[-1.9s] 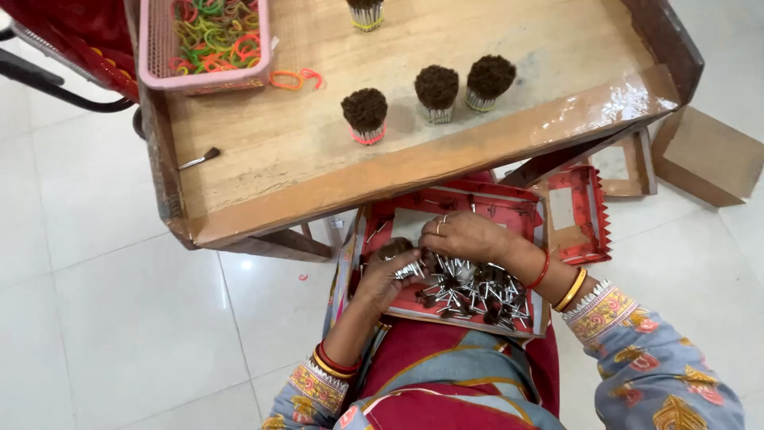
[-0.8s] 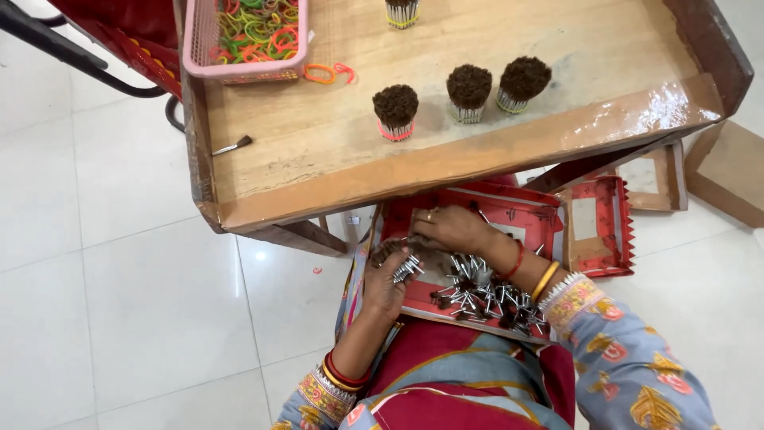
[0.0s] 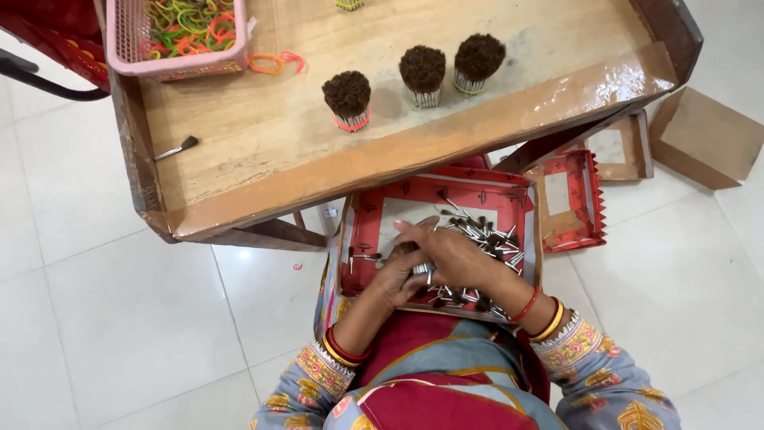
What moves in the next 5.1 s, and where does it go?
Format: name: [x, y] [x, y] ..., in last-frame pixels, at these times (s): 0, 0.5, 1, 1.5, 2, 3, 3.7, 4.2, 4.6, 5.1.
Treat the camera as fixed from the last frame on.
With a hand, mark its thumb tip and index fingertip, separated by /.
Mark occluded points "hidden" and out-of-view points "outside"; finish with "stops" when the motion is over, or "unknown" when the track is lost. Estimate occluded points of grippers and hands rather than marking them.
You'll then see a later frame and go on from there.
bundle of brush heads with pale yellow band: [414, 262] [411, 246] [384, 238] [359, 239] [415, 234] [425, 253] [411, 232] [435, 266] [439, 258] [432, 241]
left hand: [432, 250]/[435, 220] [419, 248]/[422, 231] [389, 245]/[382, 235] [363, 226]/[364, 215] [409, 216]/[407, 213] [431, 234]/[440, 237] [410, 218]/[413, 215] [424, 239]/[431, 231] [450, 249]/[453, 219] [442, 237]/[446, 223]
right hand: [413, 289]/[397, 222] [408, 283]/[398, 217] [410, 236]/[407, 228] [376, 254]/[378, 247] [431, 248]/[432, 227] [420, 281]/[406, 209] [443, 234]/[448, 219] [442, 297]/[440, 220] [436, 276]/[425, 208] [430, 271]/[424, 191]

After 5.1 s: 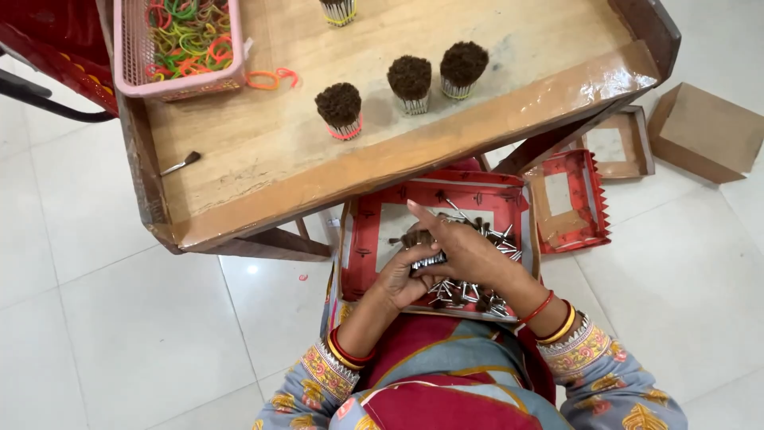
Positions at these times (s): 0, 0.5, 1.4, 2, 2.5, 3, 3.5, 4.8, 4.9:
bundle of brush heads with pale yellow band: [423, 251] [420, 244] [432, 244] [443, 244] [464, 244] [470, 247] [466, 254] [476, 238] [474, 232]
left hand: [433, 246]/[437, 232] [435, 256]/[437, 236] [448, 265]/[422, 214] [425, 223]/[449, 223] [281, 87]/[283, 89] [215, 33]/[222, 31] [208, 25]/[204, 26] [421, 209]/[420, 191] [439, 231]/[427, 209]
right hand: [422, 280]/[412, 202] [419, 281]/[414, 200] [413, 277]/[411, 225] [431, 241]/[436, 232] [469, 213]/[464, 223] [472, 216]/[465, 228] [467, 217]/[462, 231] [487, 205]/[476, 219] [489, 205]/[477, 215]

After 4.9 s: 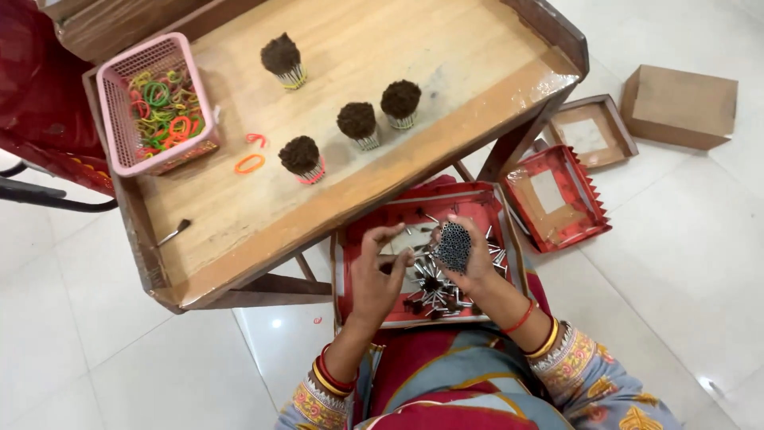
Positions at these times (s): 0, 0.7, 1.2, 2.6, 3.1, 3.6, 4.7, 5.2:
bundle of brush heads with pale yellow band: [452, 246] [437, 257] [368, 168] [340, 156] stops
bundle of brush heads with pink band: [302, 160] [302, 160] [313, 168] [264, 162] stops
pale yellow rubber band: [404, 241] [449, 251] hidden [347, 170] stops
bunch of loose brush heads: [439, 287] [439, 287] [439, 287] [450, 273] [452, 290] [453, 290] [454, 279] [429, 271]
left hand: [409, 250]/[394, 232] [452, 276]/[437, 226] [323, 173]/[313, 141] [430, 240]/[410, 209] [401, 327]/[412, 247] [446, 317]/[452, 239] [437, 273]/[434, 255] [432, 260]/[438, 250]
right hand: [457, 218]/[448, 229] [438, 223]/[420, 228] [355, 146]/[361, 149] [497, 254]/[497, 227] [501, 312]/[468, 239] [476, 319]/[463, 248] [439, 268]/[430, 253] [425, 306]/[411, 242]

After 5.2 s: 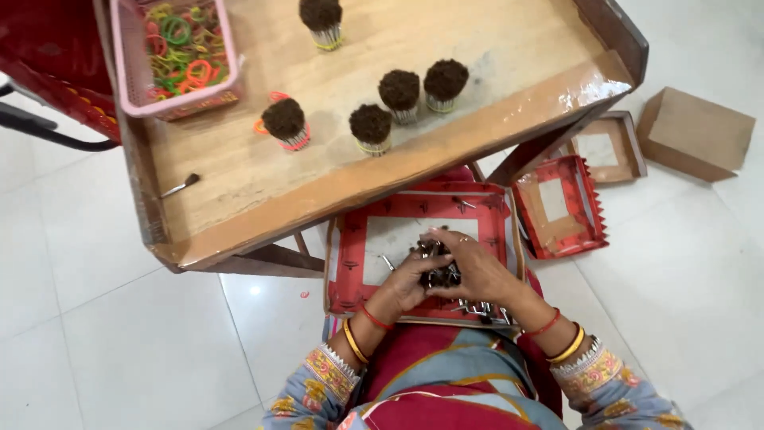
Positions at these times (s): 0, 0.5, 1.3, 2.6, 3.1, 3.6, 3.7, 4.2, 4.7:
bunch of loose brush heads: [439, 263] [452, 272] [471, 271] [439, 272] [471, 280] [441, 269] [442, 274] [443, 279] [440, 270]
left hand: [443, 251]/[449, 242] [447, 265]/[450, 243] [465, 280]/[466, 272] [418, 253]/[426, 237] [461, 283]/[460, 270] [446, 258]/[453, 247] [450, 260]/[455, 245] [449, 271]/[433, 226] [440, 255]/[442, 240]
right hand: [432, 298]/[429, 230] [448, 253]/[442, 243] [492, 238]/[491, 227] [460, 264]/[443, 252] [482, 240]/[465, 223] [432, 296]/[431, 229] [433, 301]/[428, 233] [440, 269]/[431, 260] [430, 295]/[422, 238]

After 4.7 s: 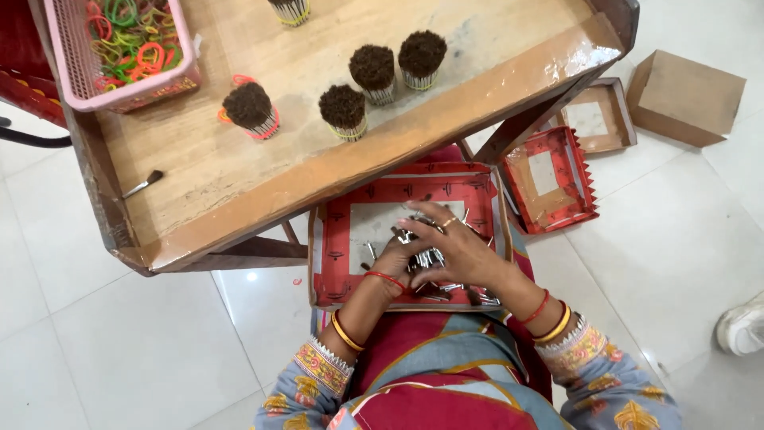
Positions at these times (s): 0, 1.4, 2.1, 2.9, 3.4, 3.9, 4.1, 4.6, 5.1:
bunch of loose brush heads: [424, 252] [415, 253] [433, 267] [424, 255] [417, 260] [413, 242] [416, 246] [420, 258] [421, 251]
left hand: [425, 236]/[426, 221] [429, 241]/[431, 232] [429, 287]/[427, 257] [437, 244]/[445, 241] [428, 252]/[428, 224] [424, 249]/[413, 203] [428, 252]/[402, 197] [429, 251]/[427, 224] [434, 264]/[403, 203]
right hand: [413, 279]/[401, 222] [439, 229]/[431, 220] [463, 258]/[437, 248] [418, 288]/[411, 211] [409, 285]/[391, 228] [421, 248]/[411, 226] [420, 251]/[408, 228] [412, 285]/[390, 236] [414, 261]/[399, 251]

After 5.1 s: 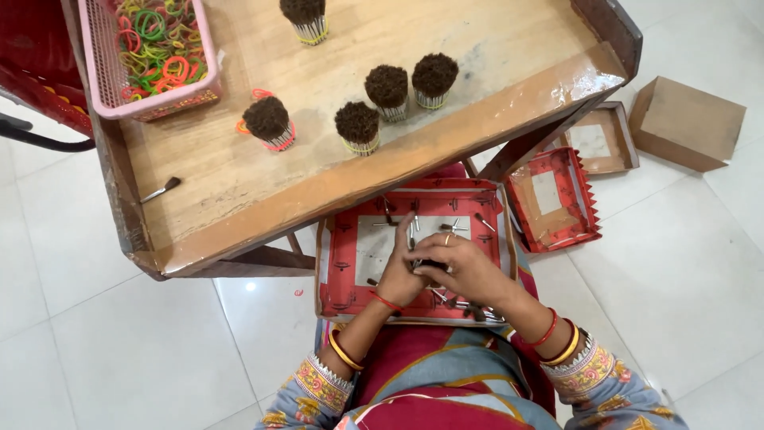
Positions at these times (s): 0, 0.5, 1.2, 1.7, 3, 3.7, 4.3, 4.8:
left hand: [439, 275]/[411, 213] [421, 244]/[420, 234] [431, 262]/[408, 207] [440, 264]/[443, 242] [432, 273]/[428, 231] [434, 266]/[437, 240] [427, 266]/[399, 205] [431, 255]/[431, 232]
right hand: [421, 271]/[407, 260] [423, 277]/[416, 244] [428, 260]/[421, 243] [417, 296]/[403, 242] [416, 295]/[398, 253] [435, 262]/[420, 255] [423, 268]/[413, 246] [438, 258]/[428, 251]

